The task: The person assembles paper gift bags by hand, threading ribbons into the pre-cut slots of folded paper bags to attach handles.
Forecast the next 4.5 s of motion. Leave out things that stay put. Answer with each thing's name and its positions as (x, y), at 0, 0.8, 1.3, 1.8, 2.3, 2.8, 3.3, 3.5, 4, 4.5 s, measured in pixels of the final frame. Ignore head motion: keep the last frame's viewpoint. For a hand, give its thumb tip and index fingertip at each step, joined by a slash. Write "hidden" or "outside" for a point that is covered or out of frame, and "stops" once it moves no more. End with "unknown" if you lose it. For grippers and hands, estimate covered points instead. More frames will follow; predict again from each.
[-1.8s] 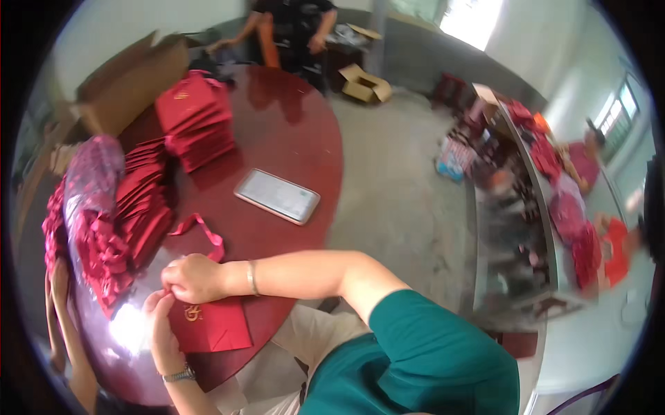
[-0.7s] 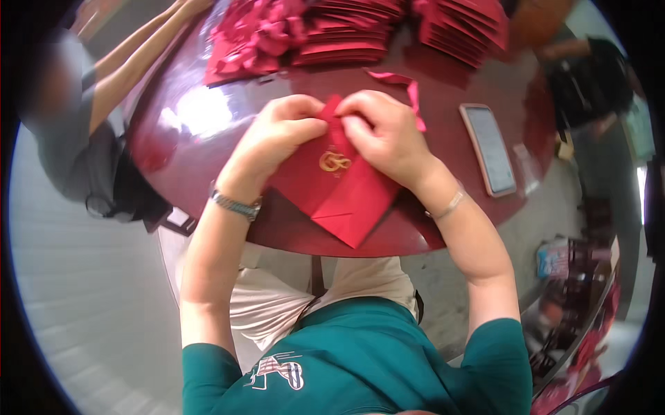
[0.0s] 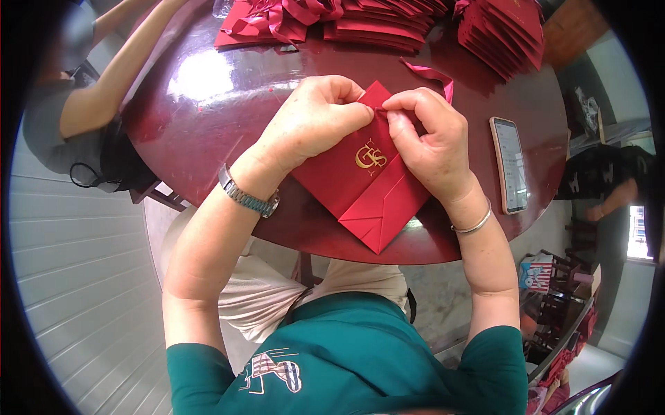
red paper gift bag with gold logo: (366, 176) (353, 179) (331, 169) (332, 171) (332, 169) (336, 169) (366, 174) (365, 168) (368, 167) (347, 175)
red satin ribbon: (442, 81) (449, 101) (433, 110) (433, 109) (432, 109) (434, 108) (465, 105) (450, 85) (458, 88) (449, 107)
left hand: (367, 114)/(364, 111) (337, 114)/(343, 104) (308, 97)/(318, 88) (316, 100)/(327, 92) (314, 100)/(325, 92) (319, 101)/(328, 93) (348, 109)/(354, 99) (351, 108)/(356, 99) (358, 109)/(360, 101) (330, 97)/(335, 96)
right hand: (396, 113)/(390, 107) (360, 120)/(367, 116) (352, 112)/(351, 106) (351, 113)/(346, 106) (351, 111)/(345, 104) (353, 113)/(346, 106) (387, 104)/(383, 95) (391, 108)/(391, 101) (385, 108)/(385, 102) (359, 113)/(359, 109)

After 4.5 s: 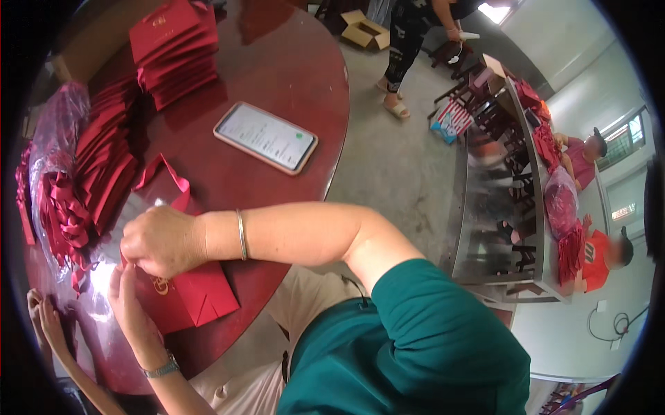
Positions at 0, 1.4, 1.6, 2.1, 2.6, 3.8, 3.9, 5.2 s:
red paper gift bag with gold logo: (184, 293) (176, 285) (183, 288) (185, 281) (193, 289) (202, 284) (202, 282) (195, 284)
red satin ribbon: (175, 176) (130, 195) (143, 181) (162, 176) (164, 178) (140, 258) (141, 254) (130, 258)
left hand: (130, 266)/(131, 263) (129, 255)/(137, 251) (135, 256)/(144, 249) (132, 267)/(134, 256) (137, 266)/(140, 260) (105, 260)/(104, 258) (105, 261)/(105, 260) (158, 290)/(149, 291)
right hand: (139, 264)/(139, 260) (146, 253)/(140, 253) (147, 251)/(140, 248) (141, 257)/(128, 250) (140, 286)/(138, 259) (165, 250)/(154, 242) (164, 253)/(153, 245) (157, 247)/(149, 240)

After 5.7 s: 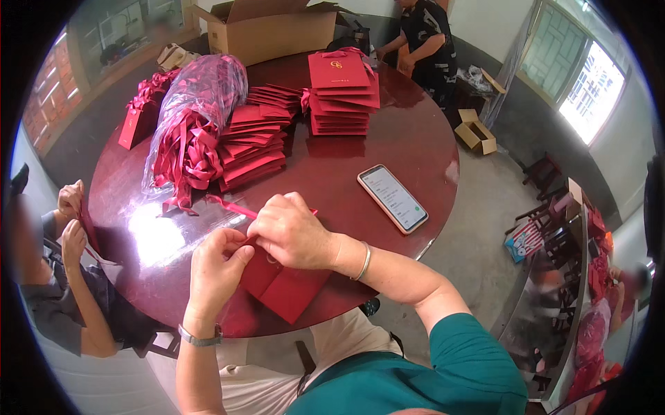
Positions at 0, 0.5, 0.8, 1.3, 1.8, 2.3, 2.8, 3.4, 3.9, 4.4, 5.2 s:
red paper gift bag with gold logo: (283, 275) (275, 266) (264, 250) (266, 251) (261, 262) (260, 259) (263, 262) (256, 259) (252, 252) (252, 253) (267, 260)
red satin ribbon: (239, 210) (244, 195) (284, 209) (280, 206) (282, 218) (235, 208) (240, 219) (238, 225) (235, 227) (236, 228) (220, 206)
left hand: (247, 250)/(239, 244) (243, 242)/(243, 235) (225, 228)/(224, 228) (232, 229)/(231, 228) (225, 238)/(224, 237) (227, 244)/(233, 229) (231, 243)/(236, 230) (233, 237)/(235, 228) (232, 233)/(233, 225) (233, 235)/(234, 225) (238, 242)/(234, 228)
right hand: (259, 242)/(252, 235) (262, 226)/(256, 217) (302, 194)/(308, 189) (303, 207)/(305, 204) (285, 201)/(289, 196) (252, 215)/(250, 212) (242, 218)/(242, 215) (246, 231)/(242, 225) stops

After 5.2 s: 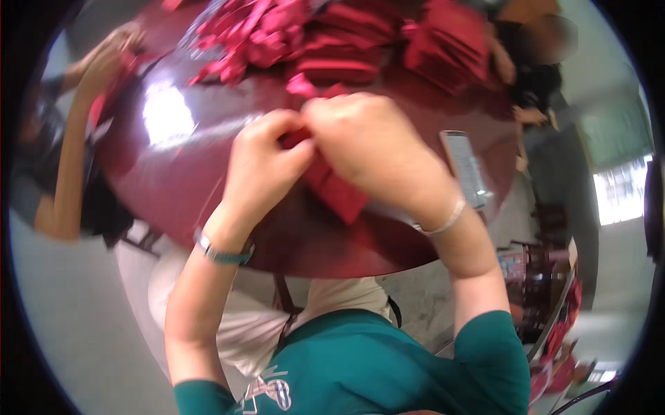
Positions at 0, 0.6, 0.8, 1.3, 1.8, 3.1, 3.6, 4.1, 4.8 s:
red paper gift bag with gold logo: (335, 182) (338, 179) (338, 190) (354, 199) (359, 181) (321, 201) (322, 203) (314, 191) (319, 189)
red satin ribbon: (303, 89) (324, 91) (318, 102) (301, 138) (342, 144) (315, 157) (322, 159) (327, 142) (310, 132)
left hand: (302, 144)/(300, 125) (284, 132)/(301, 128) (293, 153)/(303, 149) (277, 123)/(279, 122) (300, 127)/(299, 116) (274, 120)/(280, 105) (285, 120)/(286, 117) (272, 116)/(270, 111) (267, 116)/(265, 115)
right hand: (323, 130)/(321, 124) (312, 140)/(315, 123) (316, 158)/(318, 145) (322, 172)/(344, 155) (375, 126)/(376, 107) (341, 137)/(332, 132) (330, 151)/(323, 149) (343, 150)/(343, 132) (330, 139)/(323, 135)

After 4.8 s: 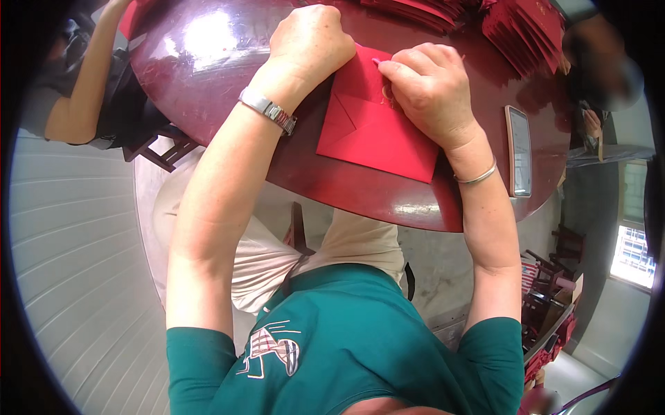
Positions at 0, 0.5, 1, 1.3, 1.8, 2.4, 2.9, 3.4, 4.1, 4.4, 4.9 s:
red paper gift bag with gold logo: (376, 119) (377, 120) (387, 124) (383, 122) (396, 163) (384, 154) (371, 157) (290, 51) (307, 70) (335, 66) (431, 91)
red satin ribbon: (376, 62) (414, 72) (405, 77) (432, 59) (333, 61) (351, 51) (427, 92) (372, 31) (386, 22) (392, 18) (401, 13)
left hand: (333, 34)/(330, 35) (404, 50)/(399, 51) (407, 61)/(413, 67) (416, 68)/(423, 64) (411, 125)/(418, 125) (409, 119)/(412, 113) (411, 107)/(405, 104) (308, 3)/outside (330, 31)/(357, 32) (359, 19)/(384, 24) outside
right hand: (400, 71)/(394, 65) (438, 61)/(436, 60) (432, 74)/(433, 71) (440, 61)/(438, 45) (348, 74)/(360, 73) (372, 54)/(376, 55) unknown

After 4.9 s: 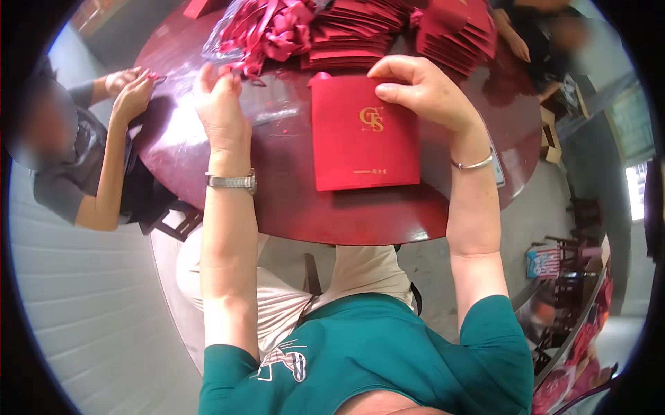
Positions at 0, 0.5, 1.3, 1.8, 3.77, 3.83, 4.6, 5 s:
red paper gift bag with gold logo: (366, 132) (349, 168) (354, 170) (335, 164) (341, 168) (337, 166) (344, 164) (343, 161)
red satin ribbon: (322, 77) (286, 105) (375, 107) (384, 116) hidden hidden (268, 114) (263, 121)
red satin ribbon: hidden hidden (330, 80) (331, 94) (340, 87) (334, 85) (315, 88) (306, 83)
left hand: (238, 71)/(231, 62) (344, 121)/(336, 120) (344, 125)/(337, 120) (329, 117)/(325, 109) (327, 120)/(332, 118) (324, 118)/(330, 117) (339, 114)/(343, 112) (340, 111)/(340, 107)
right hand: (376, 93)/(369, 83) (337, 75)/(323, 63) (398, 61)/(395, 57) (373, 96)/(367, 90) (346, 127)/(352, 122) (344, 125)/(350, 119) (357, 114)/(357, 108) (355, 108)/(356, 104)

